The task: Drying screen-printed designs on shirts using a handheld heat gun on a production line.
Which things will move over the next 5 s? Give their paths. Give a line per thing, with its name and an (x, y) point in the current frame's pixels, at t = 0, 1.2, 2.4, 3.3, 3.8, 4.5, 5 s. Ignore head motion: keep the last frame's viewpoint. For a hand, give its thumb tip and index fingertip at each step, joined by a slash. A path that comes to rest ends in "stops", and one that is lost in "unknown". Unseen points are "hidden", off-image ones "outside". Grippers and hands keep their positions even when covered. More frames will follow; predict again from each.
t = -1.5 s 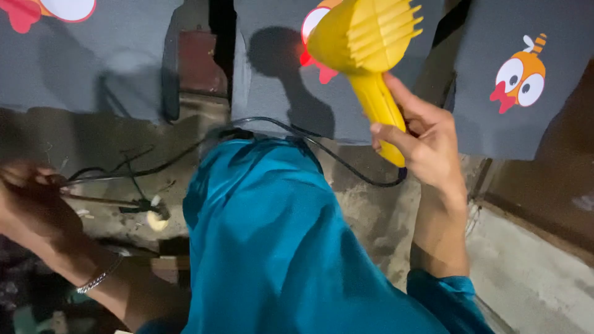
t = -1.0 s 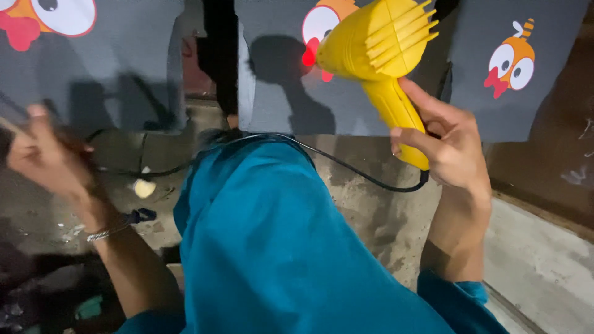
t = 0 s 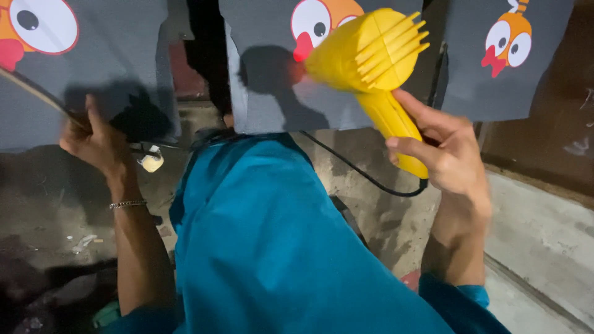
yellow heat gun: (369, 71) (390, 37) (382, 0) (344, 34) (397, 2) (427, 29) (437, 36)
tan extension cable: (51, 101) (57, 107) (57, 110) (53, 106) (50, 105) (41, 104) (38, 103)
left hand: (89, 101)/(101, 125) (88, 98)/(97, 132) (88, 101)/(96, 136) (87, 100)/(92, 137) (86, 102)/(91, 138) (82, 101)/(94, 134) (83, 101)/(108, 132)
right hand: (391, 141)/(392, 92) (401, 107)/(413, 57) (394, 56)/outside (375, 104)/(370, 51) (407, 59)/(419, 0) (428, 81)/(443, 27) (436, 71)/(446, 20)

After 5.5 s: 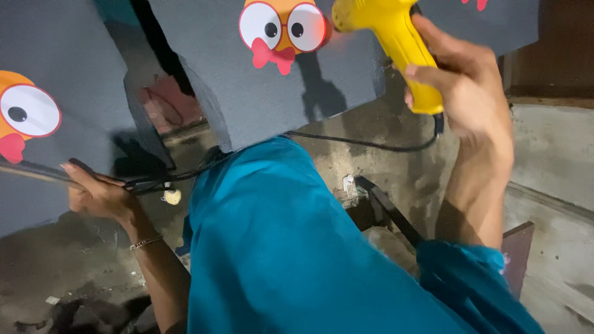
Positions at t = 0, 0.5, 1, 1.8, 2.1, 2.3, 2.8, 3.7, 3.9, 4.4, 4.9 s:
yellow heat gun: (390, 23) (333, 31) outside (10, 146) outside outside outside outside outside outside outside
tan extension cable: (45, 178) (57, 182) (92, 214) outside outside outside outside outside outside outside outside
left hand: (67, 170)/(98, 182) (54, 193)/(98, 181) (56, 217)/(70, 214) outside outside outside outside outside outside outside outside
right hand: (409, 73)/(409, 19) (367, 93)/(359, 40) (406, 46)/outside (113, 210)/(57, 153) outside outside outside outside outside outside outside

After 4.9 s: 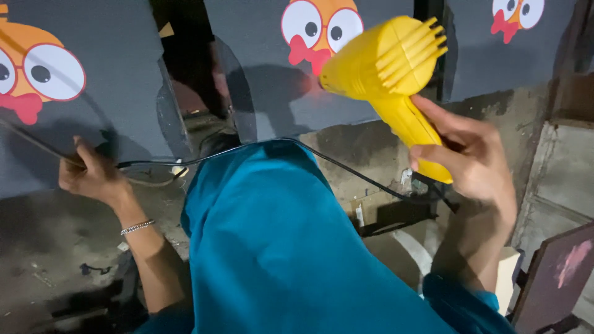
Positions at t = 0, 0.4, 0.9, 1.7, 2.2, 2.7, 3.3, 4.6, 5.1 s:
yellow heat gun: (385, 79) (375, 78) (370, 41) (384, 12) outside (337, 40) (361, 1) (395, 21) (434, 27)
right hand: (415, 149)/(413, 98) (403, 151)/(404, 99) (390, 117)/(396, 60) (397, 78)/(408, 21) (369, 48)/outside (377, 115)/(370, 59) (374, 54)/outside (411, 89)/(419, 27) (437, 70)/(446, 9)

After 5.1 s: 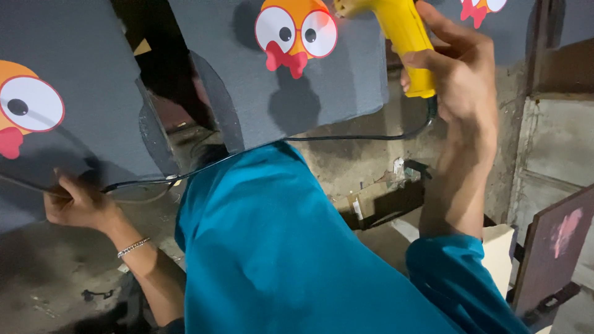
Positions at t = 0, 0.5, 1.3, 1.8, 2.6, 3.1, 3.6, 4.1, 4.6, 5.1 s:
yellow heat gun: (397, 20) (366, 50) outside (3, 126) outside outside outside outside outside outside
tan extension cable: (33, 187) (37, 188) (79, 202) outside outside outside outside outside outside outside
left hand: (54, 173)/(75, 191) (55, 173)/(72, 178) (31, 189)/(70, 204) outside outside outside outside outside outside outside
right hand: (405, 62)/(407, 2) (390, 109)/(395, 61) (414, 56)/(418, 4) (96, 197)/(50, 141) outside outside outside outside outside outside

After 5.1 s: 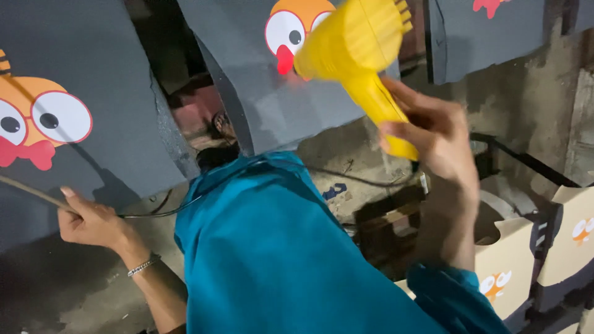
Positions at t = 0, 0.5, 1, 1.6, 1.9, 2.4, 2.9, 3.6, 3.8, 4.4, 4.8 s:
yellow heat gun: (357, 60) (357, 38) (353, 9) outside (304, 38) (291, 19) (355, 11) (363, 36) (378, 24) (415, 30) (361, 39)
right hand: (381, 128)/(378, 77) (377, 107)/(379, 57) (379, 69)/(374, 20) (341, 53)/(332, 5) (351, 102)/(342, 51) (337, 76)/(323, 27) (385, 65)/(374, 18) (392, 88)/(387, 44) (387, 55)/(383, 6) (430, 73)/(429, 25) (385, 96)/(387, 49)

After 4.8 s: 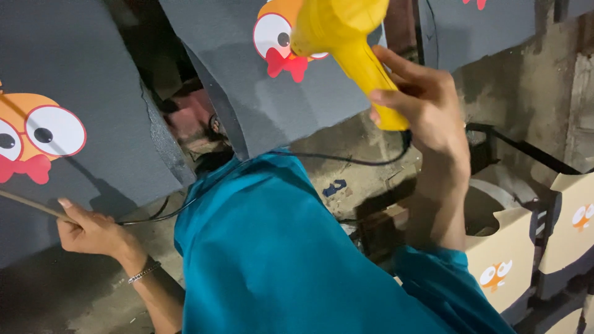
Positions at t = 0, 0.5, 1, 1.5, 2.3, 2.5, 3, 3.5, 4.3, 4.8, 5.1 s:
yellow heat gun: (345, 39) (391, 40) outside (8, 127) outside outside outside outside outside hidden hidden
tan extension cable: (41, 207) (39, 208) outside outside outside outside outside outside outside outside outside
left hand: (61, 204)/(88, 225) (60, 204)/(88, 228) (58, 224)/(63, 223) outside outside outside outside outside outside outside/(12, 234) outside/(2, 239)
right hand: (372, 96)/(373, 47) (413, 102)/(412, 58) (364, 45)/outside (107, 190)/(76, 136) outside outside outside outside outside unknown

